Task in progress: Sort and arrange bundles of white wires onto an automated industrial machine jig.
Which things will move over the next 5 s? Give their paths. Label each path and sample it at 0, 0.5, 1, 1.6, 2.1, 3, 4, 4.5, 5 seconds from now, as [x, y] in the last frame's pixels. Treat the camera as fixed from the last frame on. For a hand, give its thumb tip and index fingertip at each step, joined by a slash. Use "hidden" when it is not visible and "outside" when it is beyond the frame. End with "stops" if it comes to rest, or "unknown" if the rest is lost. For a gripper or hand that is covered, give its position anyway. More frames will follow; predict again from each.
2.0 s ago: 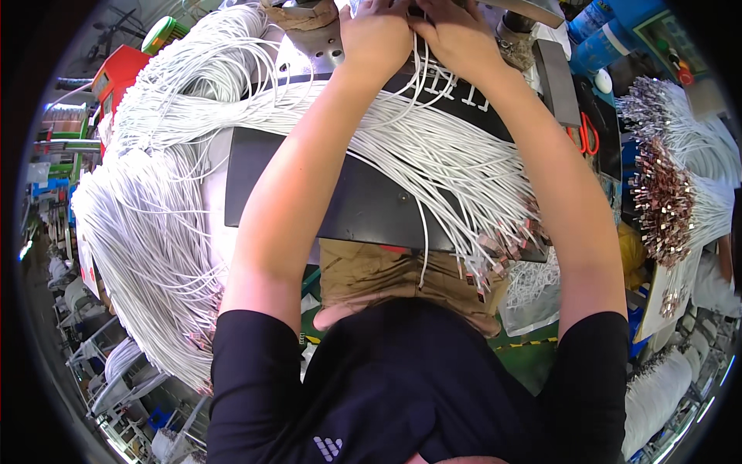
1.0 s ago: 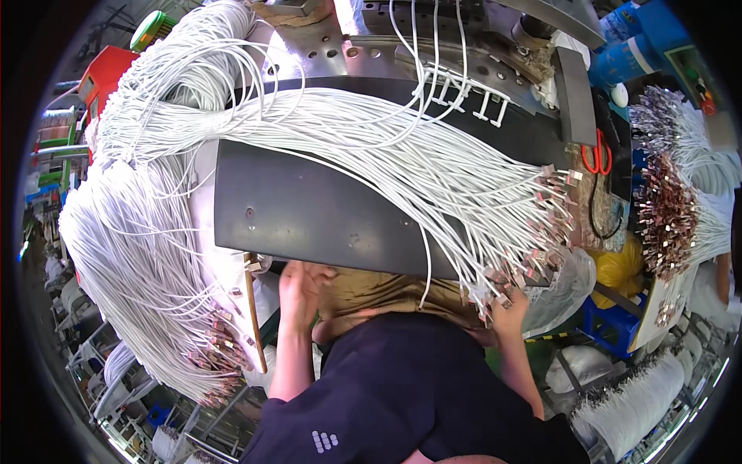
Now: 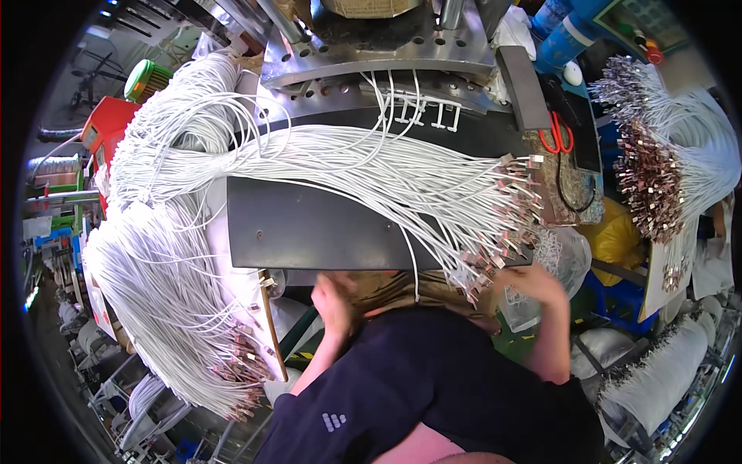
large bundle of white cables with copper-coloured plugs: [377, 172] [377, 172] [377, 172] [397, 188] [406, 198] [405, 192] [413, 186] [417, 183] [424, 198]
white plastic moulding runner: [420, 110] [420, 110] [420, 110] [601, 236] hidden hidden [492, 273] hidden hidden
left hand: [323, 274]/[340, 276] [469, 202]/[461, 159] [448, 219]/[448, 148] [361, 162]/[352, 144] [417, 157]/[407, 144] [414, 152]/[404, 141] [420, 150]/[401, 144] [420, 151]/[402, 146] [444, 157]/[426, 149]
right hand: [499, 272]/[493, 270] [442, 128]/[438, 115] [491, 159]/[475, 143] [606, 245]/[593, 237] [445, 181]/[455, 125] [500, 222]/[509, 205] [515, 266]/[516, 252] [576, 282]/[571, 276] [490, 175]/[506, 147]

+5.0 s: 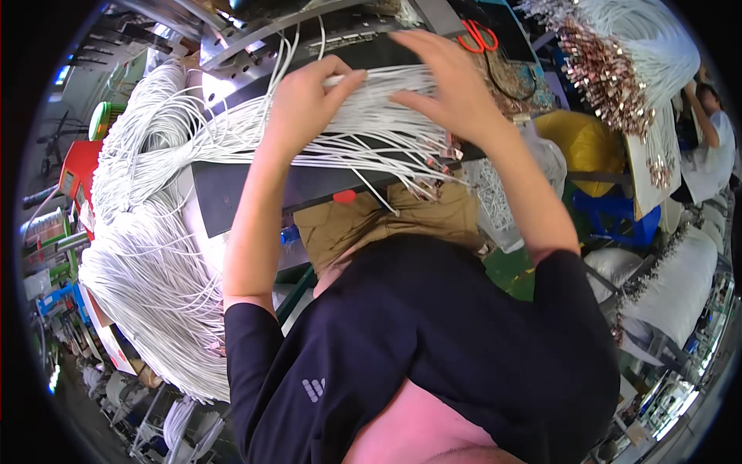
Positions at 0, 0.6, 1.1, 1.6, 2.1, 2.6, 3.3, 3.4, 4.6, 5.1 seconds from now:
large bundle of white cables with copper-coloured plugs: [354, 122] [338, 120] [338, 120] [338, 120] [338, 120] [333, 139] [332, 149] stops
metal jig bar: [345, 39] [345, 39] [345, 39] [345, 39] [345, 39] [345, 39] [355, 35] [353, 39] [363, 44] [361, 38]
bunch of four white cables: hidden [406, 125] [445, 148] [448, 150] [363, 110] [329, 84] [351, 83] [352, 82] stops
left hand: [355, 76]/[341, 78] [401, 136]/[409, 158] [447, 177]/[442, 167] [441, 157]/[440, 147] [374, 79]/[391, 82] [333, 48]/[348, 51] [367, 65]/[368, 74] [369, 65]/[369, 74] [358, 68]/[358, 78] [345, 59]/[351, 70]
right hand: [402, 77]/[405, 48] [395, 110]/[377, 92] [457, 199]/[457, 180] [532, 163]/[532, 161] [512, 82]/[495, 72] [386, 91]/[387, 82] [382, 40]/[371, 44] [381, 42]/[370, 46] [373, 63]/[376, 52] [380, 58]/[381, 52]

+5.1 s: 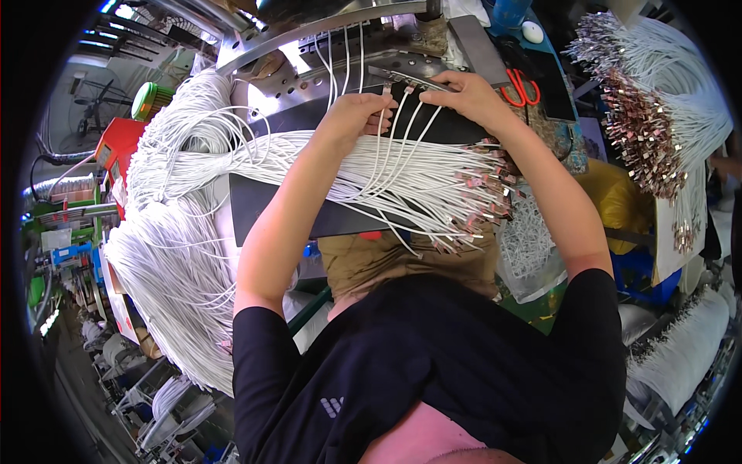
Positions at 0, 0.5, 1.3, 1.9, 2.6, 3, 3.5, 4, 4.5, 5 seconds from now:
metal jig bar: [409, 79] [408, 94] [392, 102] [390, 99] hidden hidden [317, 45] hidden hidden hidden
bunch of four white cables: [341, 64] [341, 64] [278, 116] hidden hidden hidden hidden hidden hidden hidden
bunch of four white cables: [397, 133] [403, 145] [395, 151] [402, 138] [353, 80] [356, 91] [338, 87] stops
left hand: [392, 95]/[396, 107] [396, 109]/[388, 116] [273, 93]/[277, 83] [414, 173]/[412, 158] [371, 55]/[363, 65] [339, 48]/[331, 25] [321, 85]/[322, 82] [320, 236]/[333, 236] [318, 232]/[336, 236] [338, 248]/[353, 256]
right hand: [426, 99]/[428, 91] [427, 103]/[431, 93] [376, 1]/outside [446, 103]/[441, 90] outside [347, 48]/[346, 25] [413, 52]/[412, 39] [502, 237]/[504, 220] [514, 224]/[527, 219] [475, 254]/[479, 274]

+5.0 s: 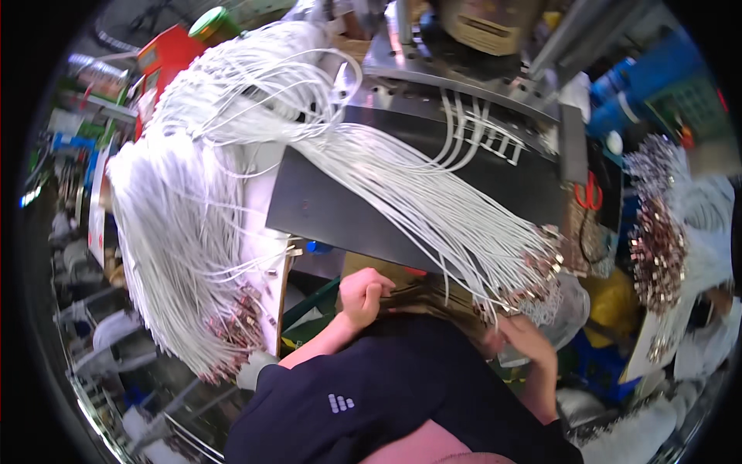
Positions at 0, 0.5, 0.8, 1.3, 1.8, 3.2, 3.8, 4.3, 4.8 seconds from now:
white plastic moulding runner: [489, 137] [487, 141] [584, 300] hidden hidden hidden hidden hidden hidden
metal jig bar: [493, 123] [493, 123] [493, 123] [493, 123] [493, 123] [497, 126] [499, 139] [503, 148] [511, 155]
bunch of four white cables: [464, 128] [464, 123] [425, 110] [476, 128] stops
bunch of four white cables: hidden hidden hidden [506, 199] [509, 170] [485, 183] [489, 197] stops
left hand: [381, 270]/[389, 283] [472, 178]/[456, 170] [429, 135]/[402, 141] [482, 194]/[471, 191] [447, 146]/[436, 143] [492, 150]/[495, 151] [507, 173]/[502, 177] [505, 169]/[501, 177] [495, 163]/[492, 171]
right hand: [496, 320]/[491, 337] [510, 168]/[508, 156] [586, 310]/[580, 310] [492, 222]/[499, 192] [540, 189]/[546, 171] [520, 159]/[523, 139] [519, 156]/[509, 151] [506, 166]/[502, 151] [508, 176]/[509, 163]

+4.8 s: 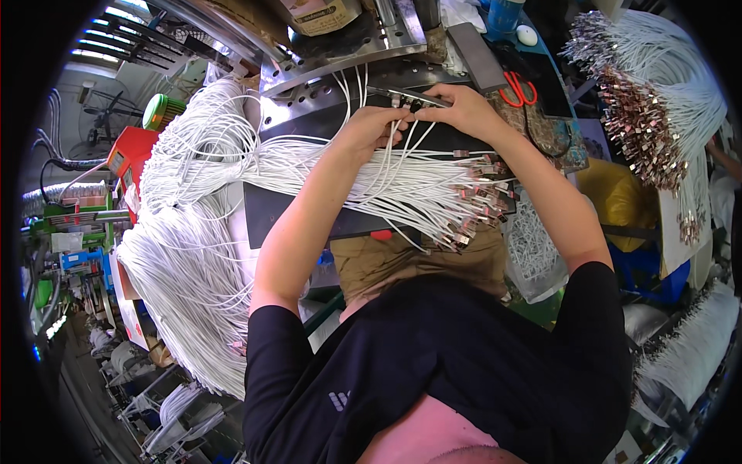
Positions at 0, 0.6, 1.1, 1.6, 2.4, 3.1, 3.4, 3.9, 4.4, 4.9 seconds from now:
white plastic moulding runner: hidden hidden hidden hidden [365, 63] [376, 96] stops
metal jig bar: [412, 96] [408, 110] [400, 117] [400, 117] [400, 117] [395, 110] [344, 50] hidden hidden hidden
bunch of four white cables: [354, 90] [354, 90] [343, 81] [342, 69] [176, 142] hidden hidden hidden hidden hidden
bunch of four white cables: [400, 142] [408, 149] [409, 158] [409, 158] [409, 158] [393, 154] [353, 93] [351, 58] [361, 95] [356, 94]
left hand: [405, 112]/[409, 119] [390, 123]/[381, 128] [371, 75]/[363, 81] [375, 72]/[371, 81] [158, 134]/[152, 122] [365, 125]/[359, 122] [386, 123]/[374, 127] [384, 67]/[375, 74] [349, 57]/[336, 41] [343, 64]/[328, 45]
right hand: [421, 116]/[424, 105] [421, 116]/[430, 113] [420, 85]/[420, 79] [384, 13]/outside [389, 44]/[396, 37] [442, 112]/[436, 97] [385, 44]/[386, 36] [397, 9]/[403, 6] [355, 55]/[359, 33] [352, 64]/[353, 38]

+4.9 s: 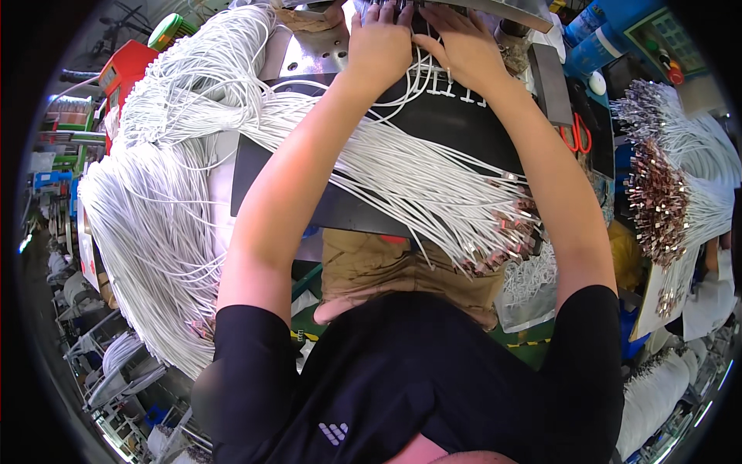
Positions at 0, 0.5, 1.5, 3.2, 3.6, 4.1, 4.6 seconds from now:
white plastic moulding runner: [450, 88] [450, 88] [450, 88] [523, 276] hidden hidden hidden
bunch of four white cables: hidden hidden hidden hidden [509, 175] [407, 77] [451, 111]
left hand: [409, 30]/[400, 4] [414, 24]/outside [306, 228]/[315, 230] outside [417, 225]/[423, 214] [370, 81]/[364, 80] [423, 112]/[405, 116]
right hand: [422, 35]/[431, 8] [438, 26]/[447, 11] [483, 278]/[486, 255] [528, 268]/[521, 272] [558, 171]/[546, 170] [441, 129]/[443, 109] [495, 131]/[487, 116]

